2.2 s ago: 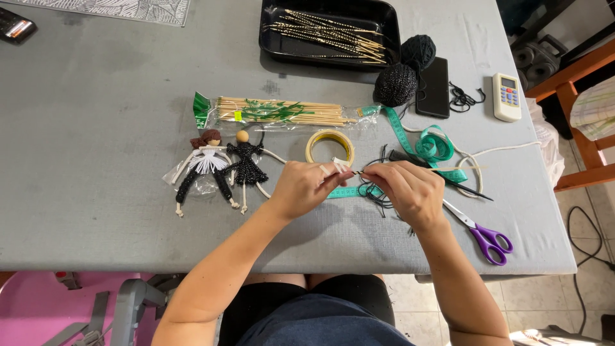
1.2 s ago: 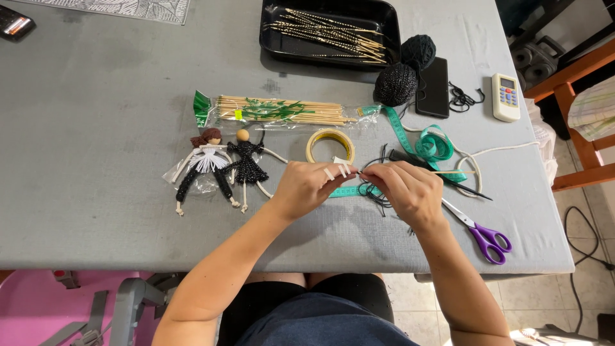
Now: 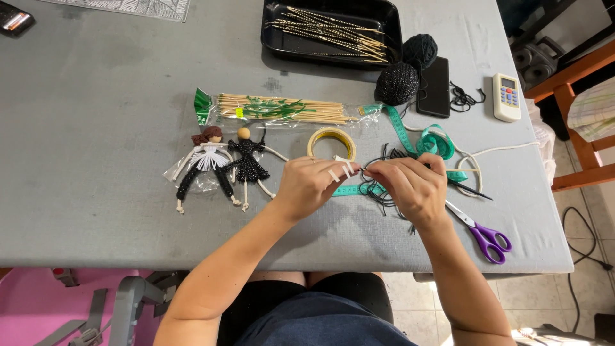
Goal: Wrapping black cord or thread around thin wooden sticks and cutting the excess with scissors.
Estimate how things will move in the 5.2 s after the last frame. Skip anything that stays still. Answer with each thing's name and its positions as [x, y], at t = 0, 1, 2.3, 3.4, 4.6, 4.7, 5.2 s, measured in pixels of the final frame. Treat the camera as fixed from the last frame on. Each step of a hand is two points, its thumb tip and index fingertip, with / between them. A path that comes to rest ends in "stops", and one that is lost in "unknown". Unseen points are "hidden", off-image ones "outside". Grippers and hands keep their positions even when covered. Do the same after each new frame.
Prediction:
wooden skewer wrapped with black cord: [362, 170] [364, 172] [369, 174] [369, 174] [391, 174] [389, 174] [388, 168]
left hand: [349, 171]/[355, 170] [358, 178]/[358, 165] [357, 176]/[355, 174] [363, 177]/[356, 165] [358, 174]/[367, 175] [356, 171]/[371, 173] [351, 164]/[374, 163]
right hand: [374, 163]/[373, 167] [376, 165]/[376, 169] [379, 168]/[379, 172] [380, 168]/[381, 174] [399, 160]/[398, 156] [389, 164]/[387, 156] [389, 172]/[391, 171]

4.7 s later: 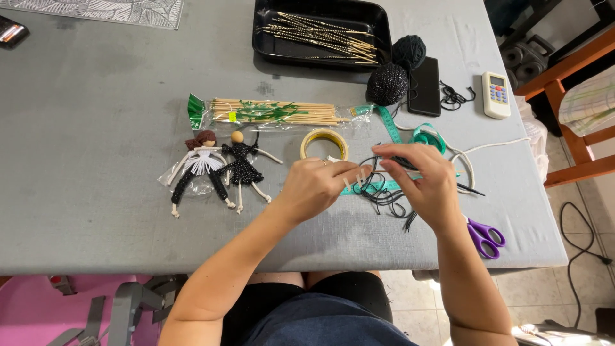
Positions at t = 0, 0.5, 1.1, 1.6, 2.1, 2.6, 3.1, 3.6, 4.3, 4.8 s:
wooden skewer wrapped with black cord: [381, 170] [378, 164] [376, 160] [376, 160] [379, 168] [378, 170] [387, 175] [379, 174] [381, 182] [369, 153]
left hand: [348, 168]/[363, 170] [343, 162]/[365, 161] [342, 160]/[368, 153] [347, 169]/[371, 159] [359, 172]/[370, 171] [362, 174]/[369, 176] [360, 176]/[368, 179] [361, 176]/[368, 180] [357, 189]/[374, 183] [339, 157]/[344, 155]
right hand: [379, 161]/[377, 153] [379, 169]/[381, 167] [371, 162]/[378, 158] [378, 157]/[379, 155] [385, 164]/[391, 164] [388, 165]/[386, 168] [387, 182]/[388, 172] [382, 168]/[385, 174] [377, 189]/[375, 187] [377, 189]/[376, 186]

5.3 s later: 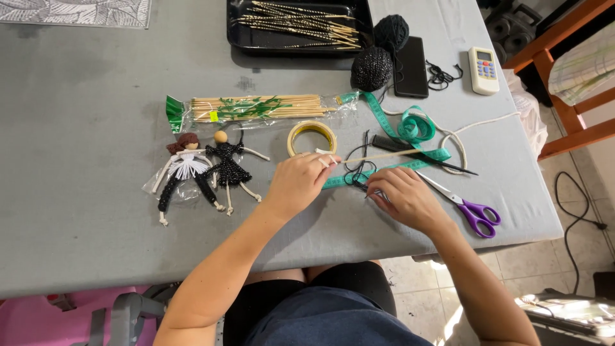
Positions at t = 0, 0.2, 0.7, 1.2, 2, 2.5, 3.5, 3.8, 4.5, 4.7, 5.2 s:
wooden skewer wrapped with black cord: [360, 159] [355, 163] [347, 168] [352, 169] [354, 169] [352, 170] [348, 163] stops
length of black cord: [361, 181] [360, 178] [348, 177] [350, 177] [353, 176] [360, 168] [350, 155] [349, 154] [350, 154] [350, 155] [352, 177]
right hand: [368, 193]/[370, 190] [369, 178]/[370, 178] [352, 165]/[352, 166] [354, 166]/[356, 167] [356, 164]/[353, 159] [340, 176]/[344, 159] [352, 172]/[352, 166] [344, 167]/[348, 164] [345, 164]/[352, 162] [347, 163]/[355, 158] [353, 161]/[351, 162]

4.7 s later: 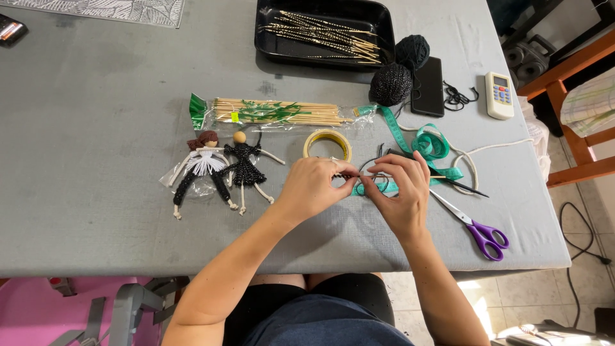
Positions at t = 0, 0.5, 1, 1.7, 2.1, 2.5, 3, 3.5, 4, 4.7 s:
length of black cord: [366, 166] [367, 188] [370, 183] [367, 188] stops
left hand: [353, 179]/[356, 178] [354, 179]/[357, 175] [359, 175]/[363, 174] [358, 177]/[362, 173] [356, 177]/[354, 177] [357, 174]/[353, 176] [361, 180]/[359, 183] [359, 179]/[356, 184] [356, 177]/[353, 182] [360, 176]/[360, 166]
right hand: [362, 174]/[371, 170] [369, 173]/[367, 174] [365, 176]/[371, 170] [368, 170]/[368, 170] [367, 177]/[381, 165] [374, 175]/[364, 174] [367, 176]/[354, 199] [368, 184]/[374, 198] [375, 183]/[375, 182] [374, 177]/[376, 177]

